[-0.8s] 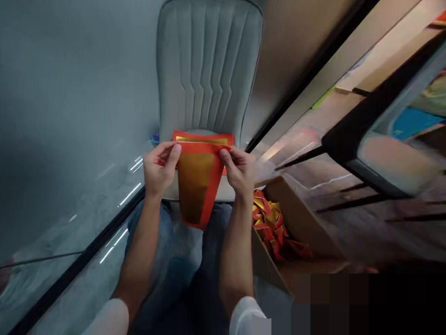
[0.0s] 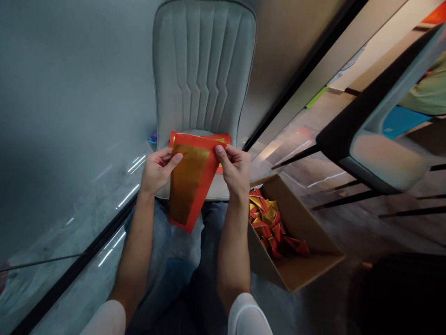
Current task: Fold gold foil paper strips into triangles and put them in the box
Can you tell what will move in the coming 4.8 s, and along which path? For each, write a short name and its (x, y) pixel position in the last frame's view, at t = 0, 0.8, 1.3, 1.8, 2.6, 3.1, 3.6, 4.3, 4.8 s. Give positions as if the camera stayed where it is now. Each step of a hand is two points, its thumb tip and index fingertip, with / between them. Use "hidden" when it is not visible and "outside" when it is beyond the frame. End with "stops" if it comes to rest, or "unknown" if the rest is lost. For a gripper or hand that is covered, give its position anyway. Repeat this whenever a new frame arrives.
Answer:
folded red and gold foil paper: (194, 179) (199, 175) (197, 175) (192, 173) (197, 169) (204, 164) (213, 163) (206, 171) (194, 174)
left hand: (183, 154)/(184, 153) (189, 167)/(190, 171) (194, 166)/(192, 168) (189, 161)/(187, 163) (187, 164)/(184, 166) (188, 170)/(184, 171) (185, 180)/(182, 180) (185, 181)/(184, 176) (188, 171)/(184, 170)
right hand: (217, 145)/(223, 164) (232, 142)/(228, 158) (231, 142)/(229, 158) (210, 160)/(211, 165) (214, 155)/(217, 162) (222, 155)/(224, 163) (231, 155)/(230, 161) (223, 161)/(225, 165) (210, 167)/(214, 171)

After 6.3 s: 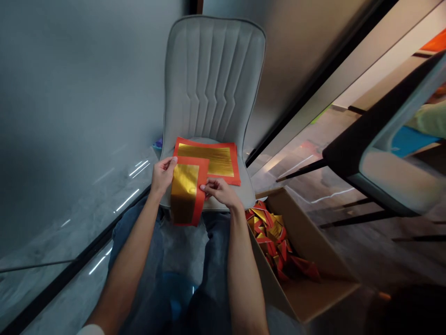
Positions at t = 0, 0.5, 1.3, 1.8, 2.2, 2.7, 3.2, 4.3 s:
folded red and gold foil paper: (187, 189) (199, 173) (204, 184) (205, 183) (209, 181) stops
left hand: (178, 156)/(180, 162) (183, 178)/(180, 181) (176, 186)/(177, 181) (179, 188)/(175, 187) (174, 194)/(174, 195) (178, 207)/(182, 195) (182, 219)/(185, 196) (180, 217)/(185, 196)
right hand: (199, 188)/(204, 191) (218, 163)/(221, 168) (222, 180)/(227, 172) (189, 205)/(188, 206) (192, 192)/(194, 194) (191, 191)/(192, 186) stops

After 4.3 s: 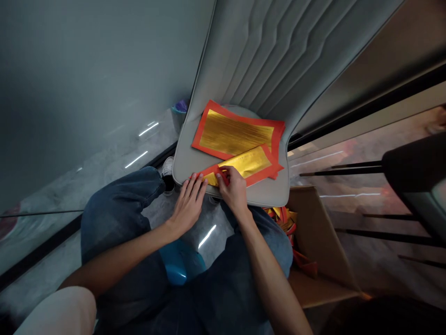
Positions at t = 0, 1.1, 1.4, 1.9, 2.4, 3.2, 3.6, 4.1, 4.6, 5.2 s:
folded red and gold foil paper: (240, 167) (239, 167) (238, 168) (242, 169) (243, 170) (239, 172) (242, 185) stops
left hand: (197, 200)/(207, 180) (197, 198)/(206, 180) (197, 197)/(204, 182) (192, 198)/(204, 179) (193, 197)/(204, 178) (206, 191)/(211, 184) (201, 193)/(207, 185) (205, 193)/(209, 191) (190, 182)/(197, 183) (183, 173)/(189, 172)
right hand: (218, 173)/(218, 169) (219, 173)/(217, 169) (190, 182)/(188, 168) (227, 181)/(224, 168) (230, 186)/(221, 177) (289, 199)/(281, 198) (301, 203)/(293, 203) (212, 197)/(207, 189) (219, 197)/(212, 190) (227, 197)/(216, 192)

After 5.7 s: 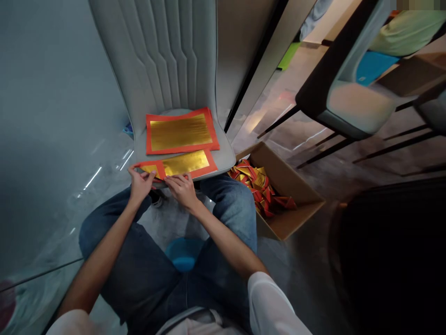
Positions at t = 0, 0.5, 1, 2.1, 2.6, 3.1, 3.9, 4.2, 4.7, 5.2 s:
folded red and gold foil paper: (180, 167) (172, 160) (187, 160) (187, 155) (181, 157) (182, 157) (184, 156) (183, 156) (183, 156) (186, 154)
left hand: (158, 170)/(143, 167) (156, 138)/(154, 125) (192, 136)/(196, 131) (175, 193)/(176, 177) (175, 198)/(174, 177) (174, 198)/(174, 177) (175, 198)/(176, 179) (174, 198)/(176, 179) (173, 198)/(174, 176) (174, 192)/(174, 176)
right hand: (166, 184)/(162, 181) (204, 173)/(189, 166) (194, 181)/(184, 179) (179, 166)/(180, 165) stops

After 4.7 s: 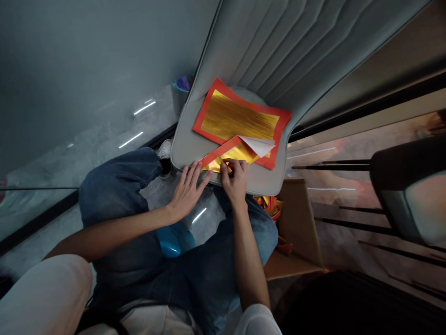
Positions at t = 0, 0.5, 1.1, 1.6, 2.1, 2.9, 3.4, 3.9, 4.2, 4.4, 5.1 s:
folded red and gold foil paper: (233, 154) (237, 152) (242, 152) (237, 155) (236, 153) (235, 156) (232, 163) (251, 152) (229, 160) (224, 161) (216, 160)
left hand: (194, 189)/(211, 170) (198, 184)/(208, 167) (197, 182)/(207, 167) (194, 182)/(209, 166) (194, 183)/(210, 164) (211, 161)/(211, 149) (213, 160)/(214, 152) (222, 138)/(224, 138) (208, 162)/(210, 164) (200, 165)/(202, 166) (207, 156)/(214, 147)
right hand: (224, 163)/(223, 161) (224, 163)/(222, 161) (209, 160)/(208, 154) (249, 154)/(239, 150) unknown

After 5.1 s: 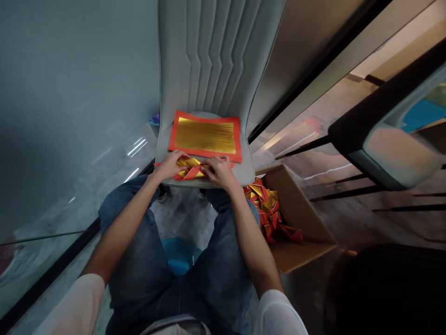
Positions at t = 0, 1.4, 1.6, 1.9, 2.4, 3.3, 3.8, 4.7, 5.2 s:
folded red and gold foil paper: (192, 168) (196, 167) (196, 167) (197, 167) (197, 167) (200, 162) (202, 161) (200, 158) (198, 163)
left hand: (185, 167)/(188, 159) (196, 164)/(198, 163) (195, 164)/(198, 162) (197, 164)/(199, 162) (199, 163)/(200, 163) (199, 159)/(199, 160) (195, 157)/(195, 158) (195, 158)/(192, 159) (192, 156)/(188, 157)
right hand: (202, 167)/(200, 167) (200, 161)/(199, 163) (201, 160)/(199, 162) (203, 157)/(200, 159) (202, 157)/(199, 159) (204, 159)/(202, 159) (209, 161)/(211, 154) (207, 164)/(208, 161) (207, 166)/(204, 166)

